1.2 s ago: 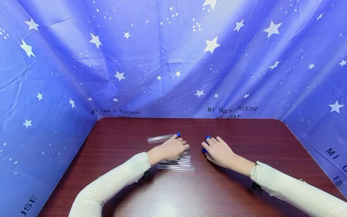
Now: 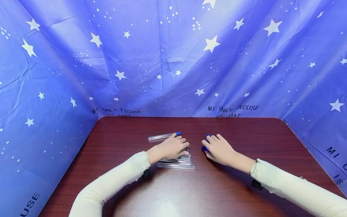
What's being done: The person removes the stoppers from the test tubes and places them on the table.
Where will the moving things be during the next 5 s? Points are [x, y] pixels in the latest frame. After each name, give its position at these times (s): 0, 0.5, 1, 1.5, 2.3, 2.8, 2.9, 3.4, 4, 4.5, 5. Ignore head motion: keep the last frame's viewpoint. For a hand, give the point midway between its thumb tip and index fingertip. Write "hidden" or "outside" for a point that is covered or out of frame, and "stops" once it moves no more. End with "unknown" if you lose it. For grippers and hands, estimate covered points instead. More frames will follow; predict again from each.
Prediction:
clear test tube: [163, 137] [163, 137] [163, 137] [163, 137] [164, 138] [165, 132] [166, 131] [169, 128] [174, 131] stops
blue stopper: [179, 134] [179, 134] [179, 134] [179, 134] [179, 137] [181, 133] [182, 131] [188, 129] [193, 136] [194, 139] [194, 139]
left hand: [193, 151] [186, 136] [177, 132] [174, 135] [173, 140] [175, 133] [177, 131] [187, 129] [193, 133] [193, 137] [192, 136]
right hand: [210, 148] [204, 139] [192, 133] [187, 134] [185, 138] [187, 134] [188, 132] [194, 131] [201, 139] [200, 142] [200, 142]

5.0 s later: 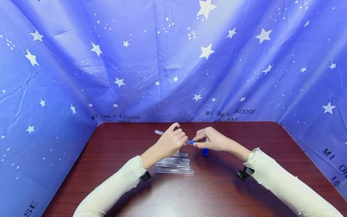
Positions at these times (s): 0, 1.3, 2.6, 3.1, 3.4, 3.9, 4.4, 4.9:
right hand: [198, 147] [198, 136] [199, 143] [201, 145] stops

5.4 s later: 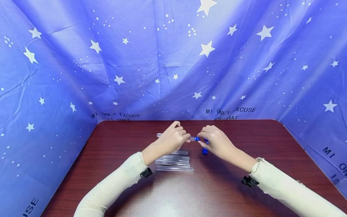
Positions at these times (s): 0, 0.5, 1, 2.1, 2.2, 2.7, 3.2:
clear test tube: [176, 137] [173, 138] [171, 142] [171, 149] stops
blue stopper: [197, 139] [202, 144] [204, 152] stops
left hand: [194, 139] [190, 140] [188, 144] [186, 149] stops
right hand: [203, 140] [208, 146] [211, 154] stops

